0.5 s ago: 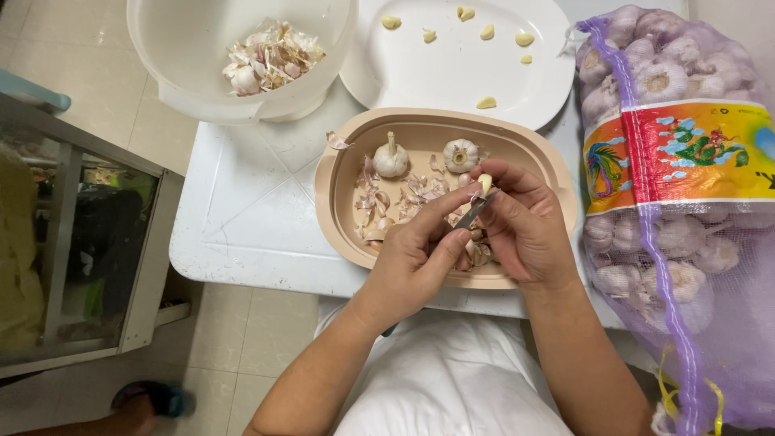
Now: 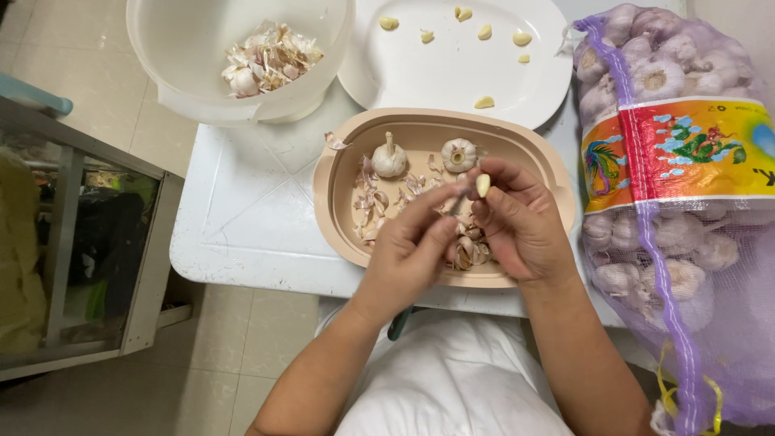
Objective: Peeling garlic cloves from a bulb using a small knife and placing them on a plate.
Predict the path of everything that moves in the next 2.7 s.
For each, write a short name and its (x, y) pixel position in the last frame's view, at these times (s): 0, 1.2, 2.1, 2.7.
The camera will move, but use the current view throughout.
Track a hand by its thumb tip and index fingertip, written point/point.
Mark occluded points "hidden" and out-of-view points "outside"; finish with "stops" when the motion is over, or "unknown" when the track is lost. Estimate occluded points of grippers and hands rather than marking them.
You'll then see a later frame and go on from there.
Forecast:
small knife with green handle: (443, 225) (390, 254) (394, 254) (443, 225)
peeled garlic clove: (483, 185) (485, 62) (414, 27) (414, 27)
left hand: (453, 220)/(468, 181) (400, 194)/(397, 148) (402, 194)/(405, 153) (453, 226)/(464, 185)
right hand: (489, 192)/(485, 165) (473, 109)/(470, 86) (443, 202)/(432, 182) (483, 171)/(460, 161)

